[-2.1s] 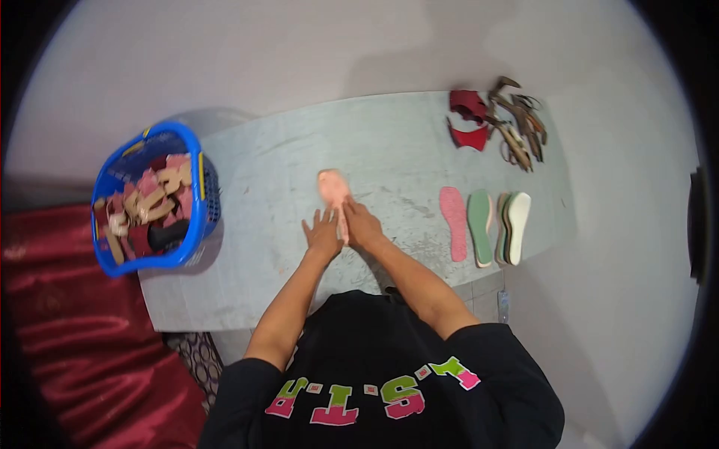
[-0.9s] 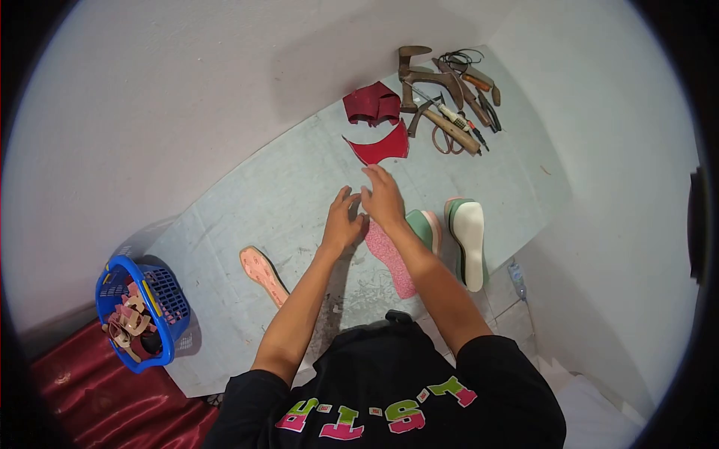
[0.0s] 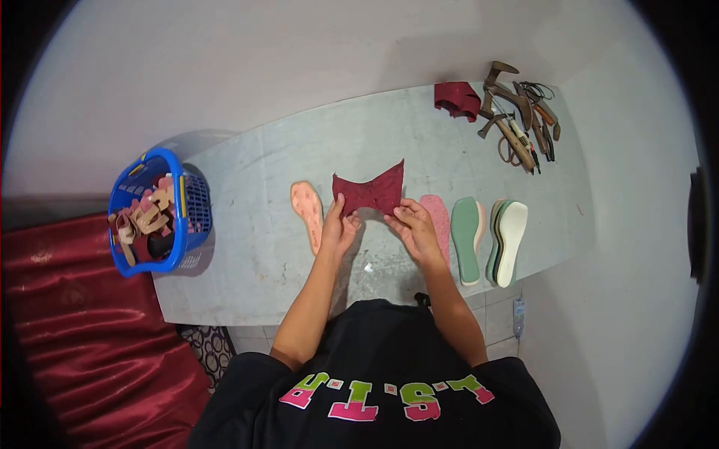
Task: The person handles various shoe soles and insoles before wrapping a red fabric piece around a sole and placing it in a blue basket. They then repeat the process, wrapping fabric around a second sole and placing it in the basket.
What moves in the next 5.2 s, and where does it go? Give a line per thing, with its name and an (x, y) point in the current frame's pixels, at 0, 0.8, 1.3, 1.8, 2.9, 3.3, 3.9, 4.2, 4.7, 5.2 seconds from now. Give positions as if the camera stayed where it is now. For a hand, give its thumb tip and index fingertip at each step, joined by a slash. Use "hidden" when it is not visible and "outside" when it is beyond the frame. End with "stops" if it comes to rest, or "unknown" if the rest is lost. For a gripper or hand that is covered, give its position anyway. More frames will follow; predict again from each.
beige sandal sole with peach underside: (310, 216) (310, 216) (310, 216) (310, 216) (310, 216) (310, 216) (301, 230) (302, 246) (299, 251) (300, 252)
dark red fabric sandal upper: (370, 194) (304, 242) (291, 240) (288, 231) (293, 215) (295, 215) (288, 212) (289, 224) (281, 227) (279, 226)
left hand: (339, 196)/(347, 193) (253, 252)/(262, 245) (240, 252)/(247, 244) (270, 251)/(271, 234) (300, 244)/(304, 239) (301, 216)/(303, 211) (284, 225)/(293, 221) (287, 244)/(297, 240) (282, 252)/(291, 246) (283, 250)/(290, 244)
right hand: (400, 207)/(398, 200) (323, 253)/(327, 251) (307, 249)/(310, 243) (298, 264)/(303, 248) (292, 218)/(289, 213) (311, 213)/(310, 211) (291, 225)/(294, 222) (295, 240)/(297, 237) (295, 245)/(296, 244) (291, 247)/(292, 245)

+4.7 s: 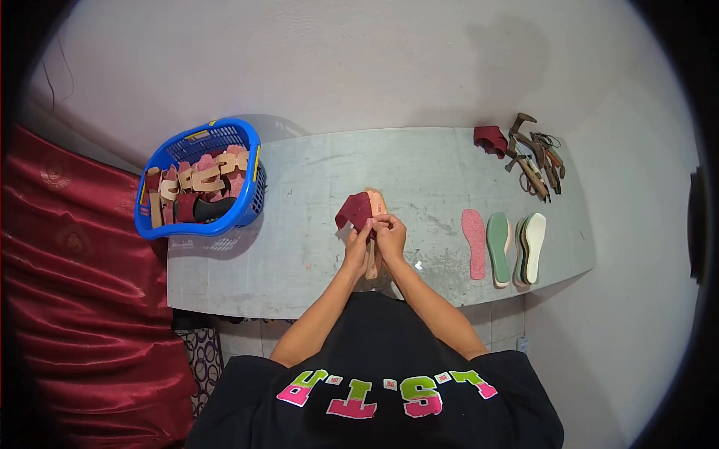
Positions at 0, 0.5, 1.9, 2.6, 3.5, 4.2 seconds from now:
dark red fabric sandal upper: (354, 210) (353, 209) (347, 222) (350, 221) (355, 226) (352, 232)
left hand: (368, 220)/(373, 219) (367, 220)/(372, 218) (354, 214)/(348, 207) (344, 198)/(346, 204) (347, 199)/(348, 194) (361, 215)/(354, 186)
right hand: (373, 221)/(375, 220) (372, 221)/(372, 219) (364, 237)/(368, 216) (367, 241)/(369, 217) stops

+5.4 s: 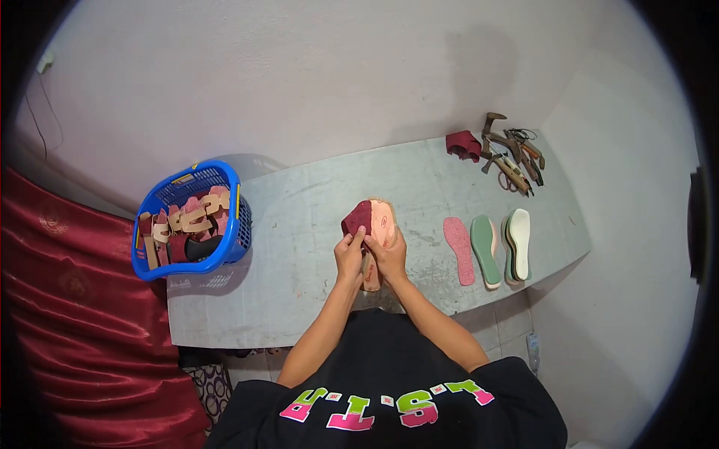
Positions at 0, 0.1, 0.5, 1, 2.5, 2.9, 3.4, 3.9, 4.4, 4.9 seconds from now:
beige sandal sole with peach underside: (376, 240) (378, 242) (389, 239) (399, 239) (336, 254) (300, 262) (295, 267) (309, 268) (328, 268) (345, 267)
dark red fabric sandal upper: (357, 219) (360, 221) (371, 214) (382, 219) (320, 235) (286, 246) (285, 248) (298, 245) (312, 246) (330, 247)
left hand: (363, 228)/(368, 228) (364, 229)/(367, 230) (377, 232)/(359, 214) (387, 230)/(373, 216) (318, 245)/(312, 233) (287, 251)/(283, 244) (284, 253)/(282, 244) (297, 253)/(288, 243) (315, 249)/(313, 231) (332, 249)/(336, 236)
right hand: (367, 236)/(378, 226) (370, 237)/(381, 227) (379, 237)/(390, 228) (390, 237)/(399, 225) (351, 243)/(355, 236) (313, 251)/(316, 248) (305, 250)/(315, 240) (315, 247)/(319, 238) (333, 242)/(335, 229) (351, 244)/(346, 228)

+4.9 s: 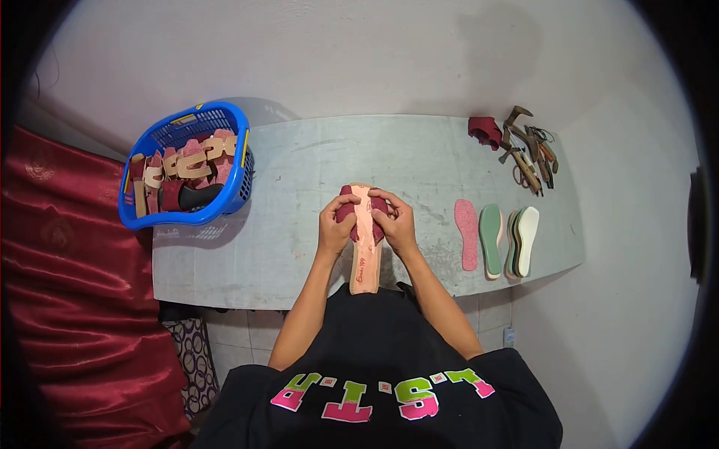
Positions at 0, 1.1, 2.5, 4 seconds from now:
beige sandal sole with peach underside: (364, 237) (355, 222) (364, 218) (372, 220)
dark red fabric sandal upper: (351, 212) (344, 194) (366, 189) (371, 188)
left hand: (351, 214)/(358, 201) (349, 219)/(349, 191) (355, 210)/(349, 188) (364, 205)/(359, 186)
right hand: (374, 212)/(371, 194) (358, 223)/(350, 199) (377, 207)/(378, 188) (381, 204)/(381, 187)

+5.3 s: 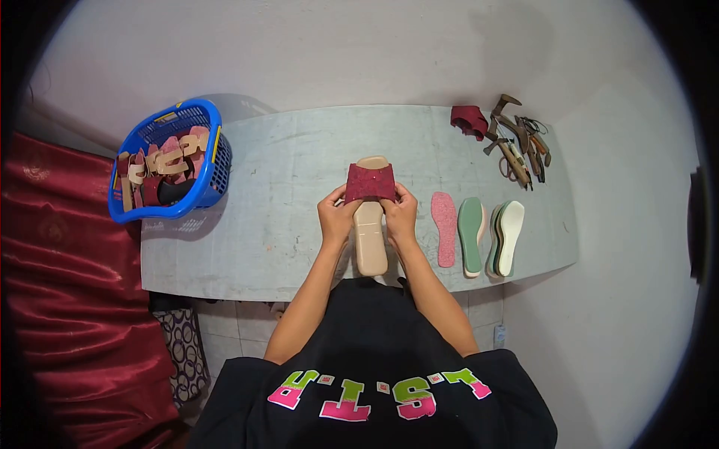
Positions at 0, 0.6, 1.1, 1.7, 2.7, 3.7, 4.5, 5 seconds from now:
beige sandal sole with peach underside: (370, 218) (384, 201) (385, 209) (391, 213) (393, 220) (377, 206) (369, 198) (380, 206)
dark red fabric sandal upper: (370, 183) (383, 171) (385, 182) (389, 186) (392, 190) (367, 171) (357, 167) (358, 181)
left hand: (362, 197)/(357, 186) (374, 190)/(369, 179) (375, 198)/(373, 183) (383, 204)/(378, 182) (386, 208)/(383, 193) (373, 193)/(376, 184) (351, 185)/(377, 182) (340, 173)/(356, 168)
right hand: (379, 198)/(379, 183) (390, 185)/(393, 171) (391, 198)/(398, 184) (396, 203)/(401, 186) (399, 207)/(402, 195) (387, 198)/(386, 185) (381, 191)/(387, 183) (390, 194)/(397, 181)

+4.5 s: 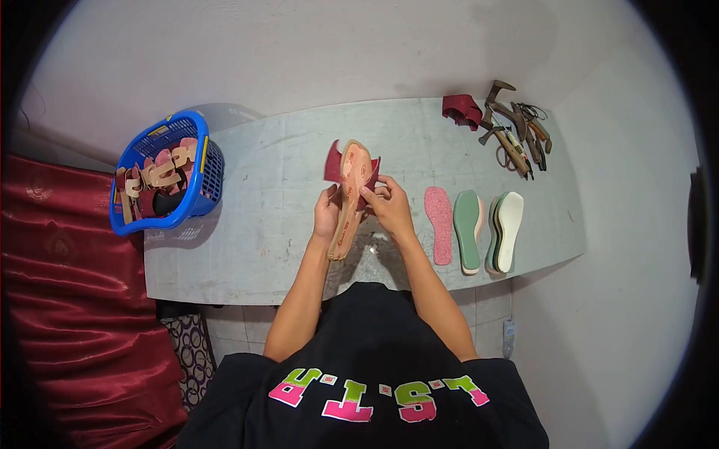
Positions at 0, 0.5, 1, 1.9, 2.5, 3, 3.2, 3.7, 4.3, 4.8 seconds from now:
beige sandal sole with peach underside: (351, 199) (361, 206) (362, 205) (365, 214) (374, 218) (361, 222) (364, 221) (370, 216) stops
dark red fabric sandal upper: (336, 167) (336, 182) (346, 184) (371, 185) (361, 188) (363, 189) (366, 189) (372, 183) (382, 179) (377, 181)
left hand: (330, 186)/(357, 181) (316, 176)/(335, 168) (347, 185)/(339, 172) (355, 191)/(349, 182) (350, 187)/(370, 188) (345, 195)/(366, 191) (344, 192)/(364, 187) (361, 208)/(365, 191) (358, 200)/(357, 191) (365, 202)/(367, 196)
right hand: (362, 191)/(369, 181) (370, 193)/(378, 179) (370, 195)/(380, 179) (369, 199)/(377, 168) (361, 208)/(363, 171) (360, 201)/(383, 176) (360, 197)/(381, 182) (367, 195)/(381, 190) (378, 191)/(386, 189) (373, 195)/(381, 190)

